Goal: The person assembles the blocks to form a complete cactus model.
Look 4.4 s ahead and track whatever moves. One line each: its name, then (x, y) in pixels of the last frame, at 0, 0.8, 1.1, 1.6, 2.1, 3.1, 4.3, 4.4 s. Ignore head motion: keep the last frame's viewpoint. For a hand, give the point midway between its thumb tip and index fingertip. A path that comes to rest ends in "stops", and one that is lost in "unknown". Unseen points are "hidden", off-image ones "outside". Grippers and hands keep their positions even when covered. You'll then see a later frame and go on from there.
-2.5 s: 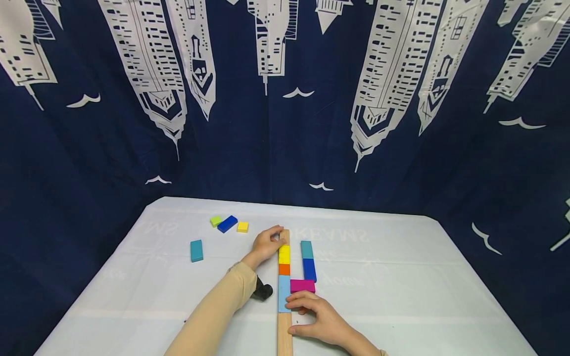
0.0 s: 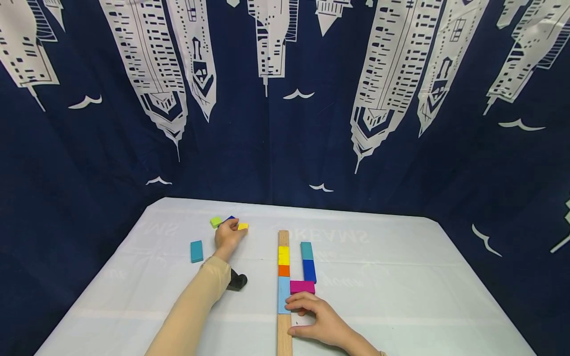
small yellow square block: (243, 226) (243, 228) (243, 226) (252, 222) (273, 220) (283, 224) stops
left hand: (249, 225) (250, 226) (250, 226) (260, 221) (280, 219) (290, 223) stops

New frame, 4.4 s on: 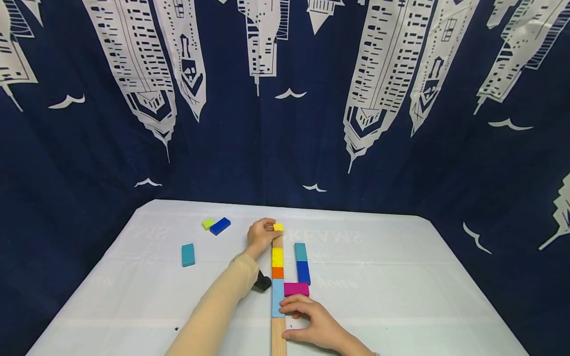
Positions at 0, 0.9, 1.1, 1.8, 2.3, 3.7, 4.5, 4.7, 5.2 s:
left hand: (284, 228) (280, 224) (280, 224) (278, 224) (278, 224) (238, 214) (192, 238) (192, 243) (193, 249)

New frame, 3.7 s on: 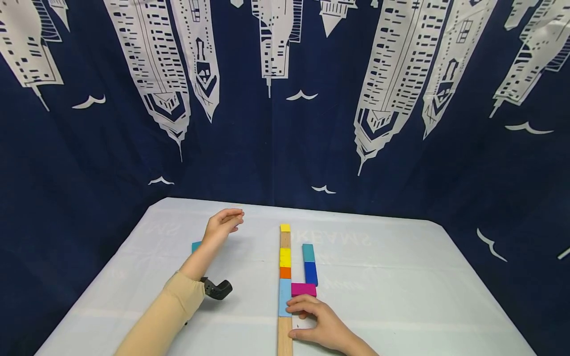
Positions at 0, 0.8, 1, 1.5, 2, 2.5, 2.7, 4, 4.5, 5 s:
teal rectangular block: (195, 246) (195, 246) (195, 246) (203, 253) (203, 252) (203, 250) (210, 243) (258, 254) (259, 258) (266, 259)
left hand: (247, 213) (202, 236) (203, 241) (204, 246) (206, 251) (207, 250) (213, 243) (268, 253) (269, 256) (268, 258)

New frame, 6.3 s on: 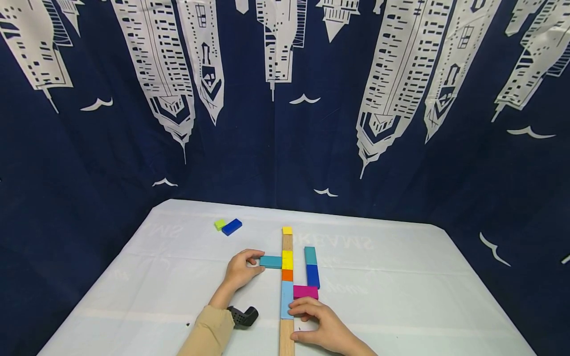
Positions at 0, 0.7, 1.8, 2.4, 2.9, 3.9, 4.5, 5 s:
dark blue rectangular block: (232, 227) (233, 226) (233, 227) (244, 232) (257, 239) (261, 245) stops
left hand: (270, 260) (237, 230) (233, 230) (245, 235) (258, 242) (263, 247) stops

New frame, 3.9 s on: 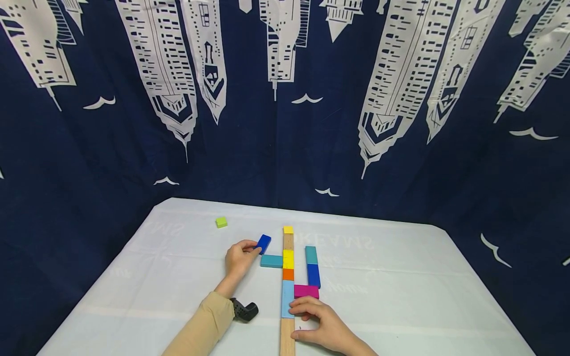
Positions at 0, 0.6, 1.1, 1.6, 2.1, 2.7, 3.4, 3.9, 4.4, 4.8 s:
left hand: (265, 246) (267, 247) (268, 249) (268, 249) (268, 250) (268, 250) (243, 220) (226, 217) (222, 222) (222, 222)

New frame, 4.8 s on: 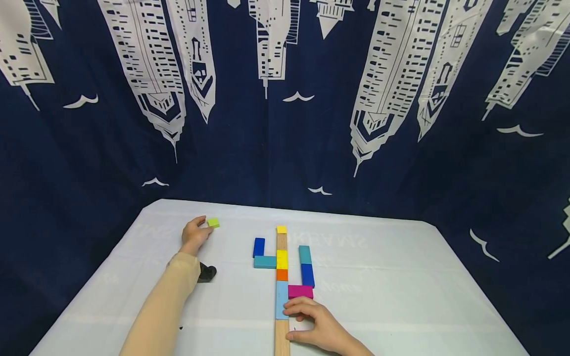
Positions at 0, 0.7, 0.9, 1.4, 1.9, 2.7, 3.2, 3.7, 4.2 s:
small lime green square block: (214, 222) (214, 222) (214, 222) (222, 219) (250, 217) (257, 230) (257, 231) (258, 231) hidden
left hand: (214, 223) (215, 223) (216, 224) (226, 221) (253, 219) (261, 230) stops

